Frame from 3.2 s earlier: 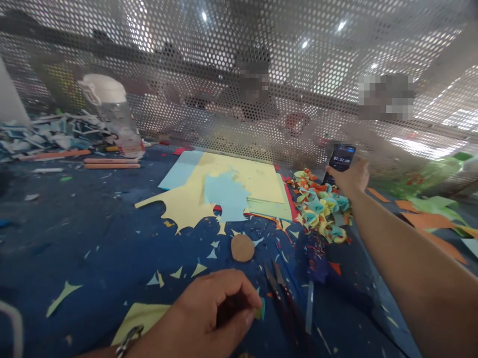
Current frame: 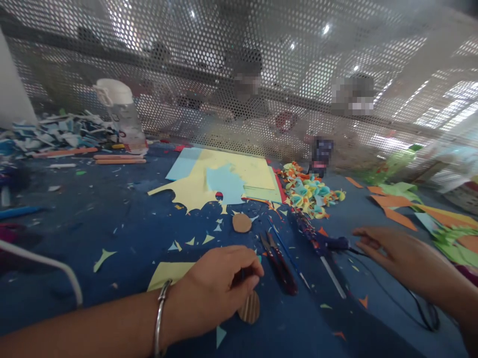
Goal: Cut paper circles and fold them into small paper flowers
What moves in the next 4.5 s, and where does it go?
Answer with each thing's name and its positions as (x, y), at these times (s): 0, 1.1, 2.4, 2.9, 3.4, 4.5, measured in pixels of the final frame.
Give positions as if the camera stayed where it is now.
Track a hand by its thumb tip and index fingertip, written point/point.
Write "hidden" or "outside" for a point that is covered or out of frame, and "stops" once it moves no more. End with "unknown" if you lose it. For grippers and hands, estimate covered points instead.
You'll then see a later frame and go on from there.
dark red thread snips: (279, 263) (279, 252) (269, 253) (271, 261) (274, 256) (281, 259)
left hand: (251, 279)/(259, 282) (241, 250)/(246, 253) (274, 268)/(259, 241) (279, 275)/(270, 271) (270, 257)/(262, 260) (257, 266)/(262, 246)
right hand: (357, 240)/(351, 239) (290, 259)/(293, 268) (279, 261)/(283, 269) (272, 269)/(269, 270) (278, 263)/(273, 267) (291, 255)/(284, 256)

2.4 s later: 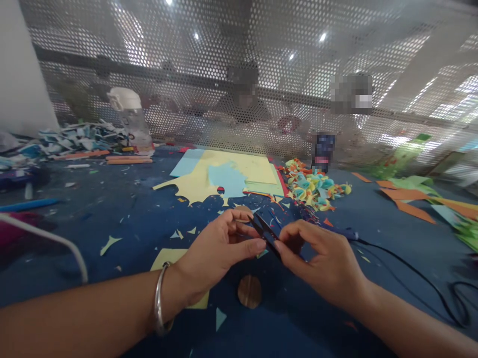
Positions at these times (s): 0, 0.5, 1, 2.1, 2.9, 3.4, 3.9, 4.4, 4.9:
dark red thread snips: (268, 236) (268, 241) (271, 235) (281, 244) (286, 255) (286, 255) (286, 255) hidden hidden
small blue and yellow paper petal: (262, 253) (262, 253) (262, 253) (262, 253) (253, 239) (251, 242) (251, 230) (270, 246) (265, 252)
left hand: (271, 245)/(257, 224) (276, 251)/(268, 250) (267, 234)/(260, 240) (257, 252)/(262, 231) (244, 245)/(249, 247) (244, 246)/(245, 252) (250, 239)/(246, 237) (268, 249)/(268, 251) (266, 254)/(261, 235)
right hand: (278, 242)/(282, 250) (270, 248)/(267, 251) (277, 242)/(273, 250) (292, 241)/(286, 244) (343, 233)/(334, 228) (351, 234)/(342, 230) (336, 227)/(332, 224) (277, 255)/(277, 259) (270, 260)/(268, 260)

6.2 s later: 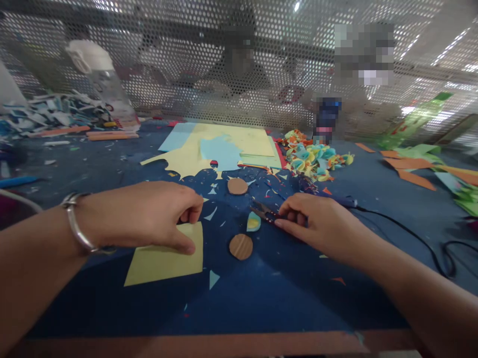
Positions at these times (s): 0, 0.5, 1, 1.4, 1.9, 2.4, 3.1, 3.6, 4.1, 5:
dark red thread snips: (277, 218) (280, 210) (283, 217) (280, 209) (277, 208) (288, 210) (287, 201) (281, 210) stops
small yellow paper sheet: (167, 255) (167, 255) (194, 226) (234, 233) (260, 238) (238, 236) (228, 216) (229, 216) (230, 217) (231, 222)
left hand: (193, 248)/(185, 226) (186, 248)/(179, 232) (220, 216)/(208, 208) (251, 204)/(251, 207) (264, 218)/(264, 224) (263, 213)/(252, 221) (251, 204)/(247, 199) (253, 209)/(245, 204) (253, 210)/(244, 208) (256, 216)/(248, 210)
right hand: (280, 220)/(283, 221) (287, 220)/(289, 223) (290, 217)/(289, 219) (285, 210)/(281, 208) (267, 216)/(266, 202) (266, 215)/(273, 221) (284, 196)/(271, 205) (271, 215)/(271, 218) (271, 214)/(271, 221) (269, 214)/(274, 226)

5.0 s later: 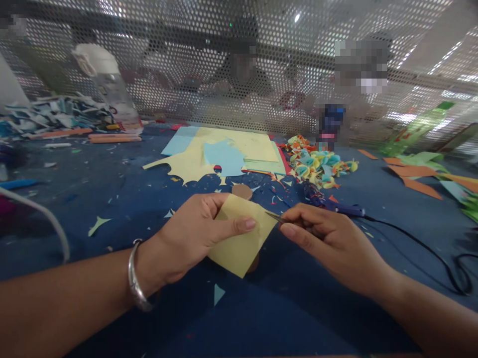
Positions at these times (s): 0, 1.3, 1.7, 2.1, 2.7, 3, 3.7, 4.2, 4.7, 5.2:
dark red thread snips: (288, 222) (288, 226) (289, 228) (288, 230) (288, 232) (287, 232) (286, 232) (287, 234) (287, 235) (289, 238)
small yellow paper sheet: (240, 235) (243, 247) (243, 251) (244, 254) (246, 261) (247, 264) (250, 265) (250, 265) (252, 272) (254, 276)
left hand: (266, 228)/(256, 220) (271, 240)/(263, 234) (272, 239)/(263, 236) (274, 239)/(263, 240) (274, 244)/(257, 243) (277, 248)/(257, 244) (275, 239)/(269, 248) (276, 245)/(267, 254) (278, 243)/(270, 256) (280, 247)/(266, 265)
right hand: (279, 225)/(282, 238) (275, 229)/(278, 240) (274, 230)/(277, 242) (273, 231)/(277, 244) (272, 235)/(277, 247) (270, 236)/(273, 247) (271, 236)/(277, 249) (271, 238)/(280, 250) stops

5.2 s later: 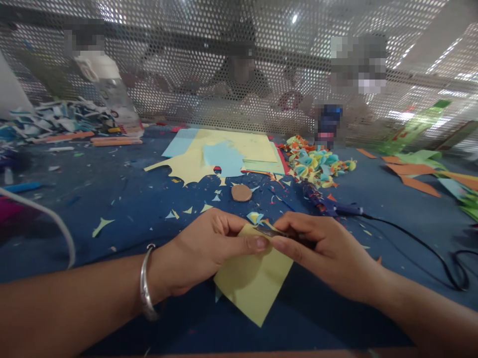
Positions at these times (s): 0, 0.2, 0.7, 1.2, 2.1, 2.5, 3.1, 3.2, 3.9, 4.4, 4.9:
dark red thread snips: (287, 236) (288, 237) (286, 238) (286, 241) (288, 235) (287, 240) (284, 244) (283, 246) (280, 246) hidden hidden
small yellow paper sheet: (253, 272) (254, 275) (255, 280) (255, 286) (207, 242) hidden hidden hidden (193, 223) stops
thin yellow paper strip: hidden hidden hidden hidden (252, 225) (269, 234) (263, 237) (262, 237) (247, 210) (255, 218) (263, 235)
left hand: (278, 244)/(265, 262) (277, 248)/(263, 264) (276, 257)/(263, 266) (277, 264)/(261, 271) (235, 221)/(235, 222) (269, 253)/(270, 225) (267, 240)/(273, 193) (268, 240)/(274, 201) (256, 208)/(242, 187) (269, 225)/(251, 199) (272, 245)/(261, 208)
right hand: (270, 239)/(277, 251) (269, 240)/(279, 254) (270, 243)/(277, 256) (270, 245)/(277, 257) (273, 239)/(279, 252) (270, 244)/(278, 257) (271, 252)/(273, 256) (269, 253)/(270, 255) (272, 256)/(285, 253) (270, 258)/(260, 256) (271, 239)/(269, 246)

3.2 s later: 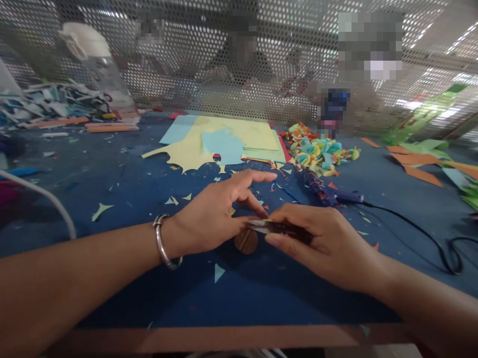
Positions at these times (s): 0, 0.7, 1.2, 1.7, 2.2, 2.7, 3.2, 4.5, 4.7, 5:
thin yellow paper strip: (261, 222) (246, 196) (255, 203) (262, 220) (264, 232) (266, 230) (266, 223) stops
left hand: (267, 224)/(274, 186) (256, 193)/(242, 172) (269, 209)/(250, 184) (272, 229)/(261, 194) (270, 234)/(265, 196) (272, 241)/(264, 196) (274, 236)/(264, 197) (270, 232)/(263, 210) (274, 233)/(263, 206) (283, 238)/(263, 209)
right hand: (268, 237)/(269, 239) (271, 240)/(284, 238) (268, 242)/(259, 239) (270, 223)/(268, 230) (267, 226)/(269, 229) (267, 224)/(273, 217) (267, 226)/(270, 215) (267, 225)/(269, 223) stops

